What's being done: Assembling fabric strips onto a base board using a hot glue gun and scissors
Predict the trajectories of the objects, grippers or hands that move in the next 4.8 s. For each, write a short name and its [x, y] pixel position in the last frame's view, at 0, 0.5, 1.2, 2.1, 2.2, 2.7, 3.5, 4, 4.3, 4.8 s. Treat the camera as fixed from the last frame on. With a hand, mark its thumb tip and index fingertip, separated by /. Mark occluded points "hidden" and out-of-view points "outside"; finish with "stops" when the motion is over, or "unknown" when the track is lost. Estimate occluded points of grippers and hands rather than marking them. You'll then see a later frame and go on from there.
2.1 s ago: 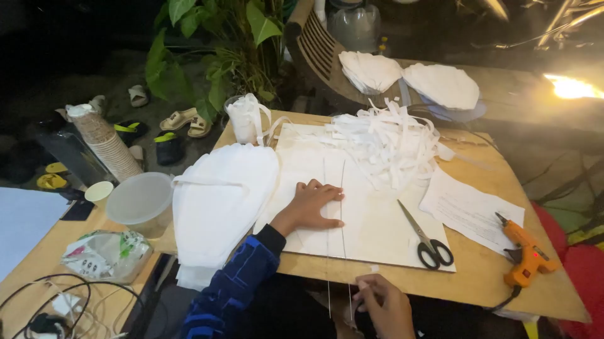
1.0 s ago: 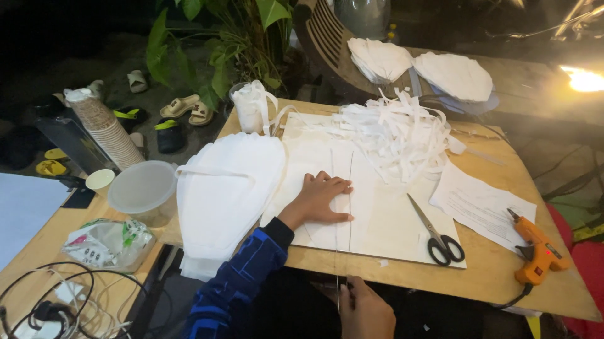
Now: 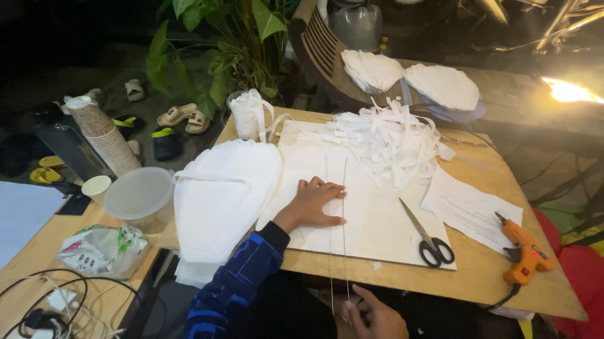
thin metal wire with curved tip: [344, 239] [345, 236] [339, 238] [338, 223] [338, 225] [338, 223] [338, 225] [338, 228] [339, 233] [335, 234]
right hand: [348, 304]/[354, 286] [346, 299]/[348, 281] [356, 285]/[362, 267] [343, 162]/[344, 164] [343, 161]/[345, 163] [344, 157]/[345, 159] [347, 160]/[346, 162] [347, 162]/[344, 163] [350, 167]/[344, 163] [363, 180]/[360, 172]

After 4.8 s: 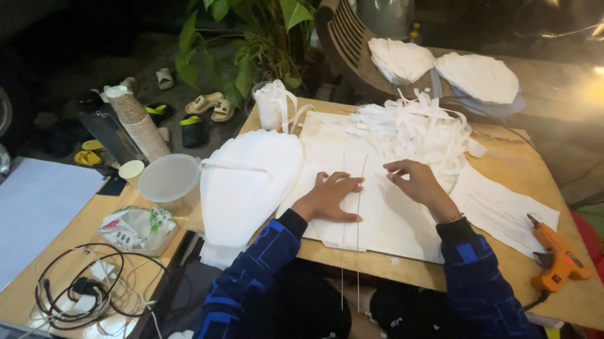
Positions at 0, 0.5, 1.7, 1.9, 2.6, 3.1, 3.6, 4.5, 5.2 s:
thin metal wire with curved tip: [358, 229] [360, 227] [363, 207] [369, 207] [375, 225] [372, 228] [362, 228] [357, 218] [407, 184]
left hand: [363, 220]/[363, 183] [364, 222]/[366, 185] [361, 184]/[363, 173] [375, 187]/[379, 178] [385, 208]/[391, 198] [384, 210]/[391, 189] [365, 231]/[366, 224] [355, 229]/[359, 221] [350, 210]/[354, 200]
right hand: [389, 175]/[386, 166] [373, 165]/[370, 160] [373, 137]/[372, 136] [387, 130]/[386, 126] [409, 143]/[406, 139] [404, 150]/[403, 146] [386, 146]/[384, 143] [370, 145]/[369, 144] [410, 123]/[407, 120]

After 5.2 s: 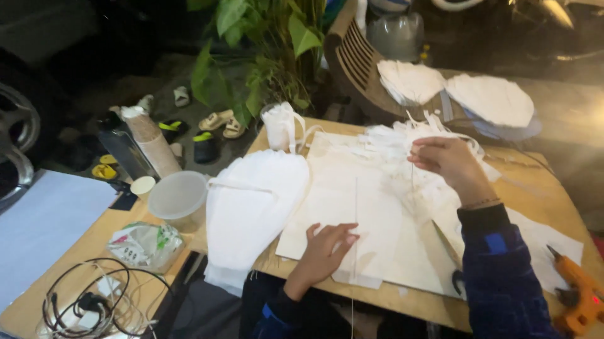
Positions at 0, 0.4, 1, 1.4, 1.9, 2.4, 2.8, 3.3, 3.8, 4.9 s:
thin metal wire with curved tip: [413, 212] [376, 244] [369, 249] [368, 251] [369, 254] [372, 253] [367, 251] [368, 254] [369, 253] [374, 259]
left hand: [353, 239]/[358, 228] [370, 254]/[361, 232] [374, 259]/[366, 243] [372, 259]/[368, 241] [371, 263]/[370, 245] [370, 266]/[371, 249] [369, 264]/[370, 242] [368, 262]/[368, 243] [367, 264]/[368, 240] [376, 266]/[371, 243]
right hand: [416, 149]/[413, 146] [395, 170]/[394, 165] [377, 175]/[377, 174] [376, 181]/[380, 176] [377, 184]/[380, 182] [373, 184]/[373, 181] [377, 183]/[376, 177] [371, 185]/[381, 191] [372, 190]/[375, 195] [367, 186]/[374, 188]

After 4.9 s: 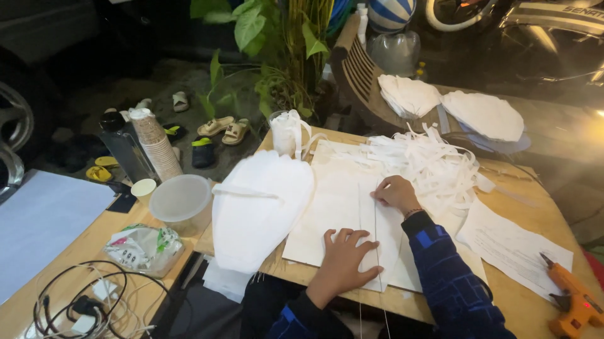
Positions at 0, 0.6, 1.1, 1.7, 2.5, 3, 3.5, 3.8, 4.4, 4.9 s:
left hand: [381, 268]/[377, 246] [381, 267]/[376, 243] [380, 272]/[373, 248] [375, 279]/[378, 248] [388, 277]/[378, 238] [390, 302]/[376, 247] [366, 304]/[373, 257] [364, 293]/[373, 259] [368, 293]/[375, 258] [388, 287]/[376, 252]

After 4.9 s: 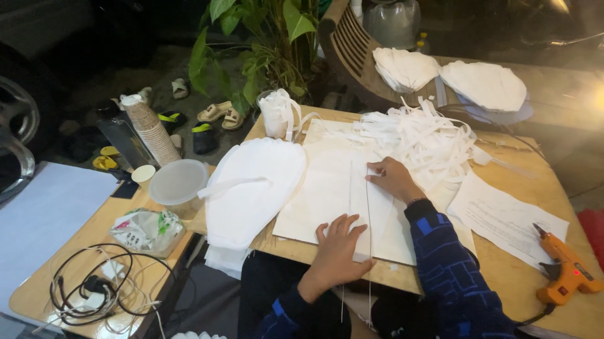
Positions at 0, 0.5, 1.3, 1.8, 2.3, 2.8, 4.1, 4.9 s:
thin metal wire with curved tip: [370, 236] [368, 237] [361, 236] [357, 234] [367, 235] [361, 231] stops
left hand: [375, 261]/[365, 228] [369, 242]/[367, 220] [365, 227]/[365, 215] [360, 225]/[361, 214] [366, 219]/[360, 207] [368, 221]/[366, 200] stops

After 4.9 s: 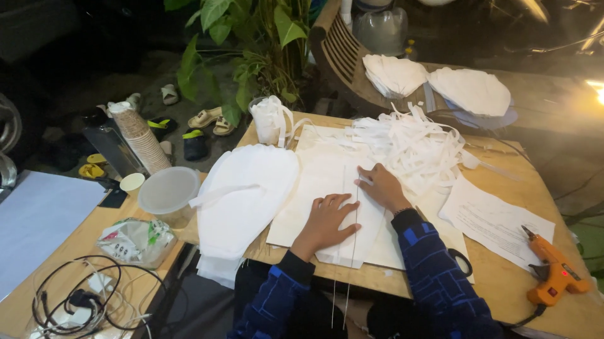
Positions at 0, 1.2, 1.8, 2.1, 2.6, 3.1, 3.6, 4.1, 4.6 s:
orange hot glue gun: [556, 267] [556, 267] [556, 267] [557, 268] [555, 269] [557, 264] [561, 265] [563, 265] [598, 242]
right hand: [357, 181]/[358, 168] [404, 153]/[400, 135] [543, 260]/[568, 282] [536, 269]/[568, 293] [536, 275]/[558, 298] [534, 274]/[547, 305] [540, 274]/[554, 291] [549, 278]/[555, 292] [564, 259]/[576, 232]

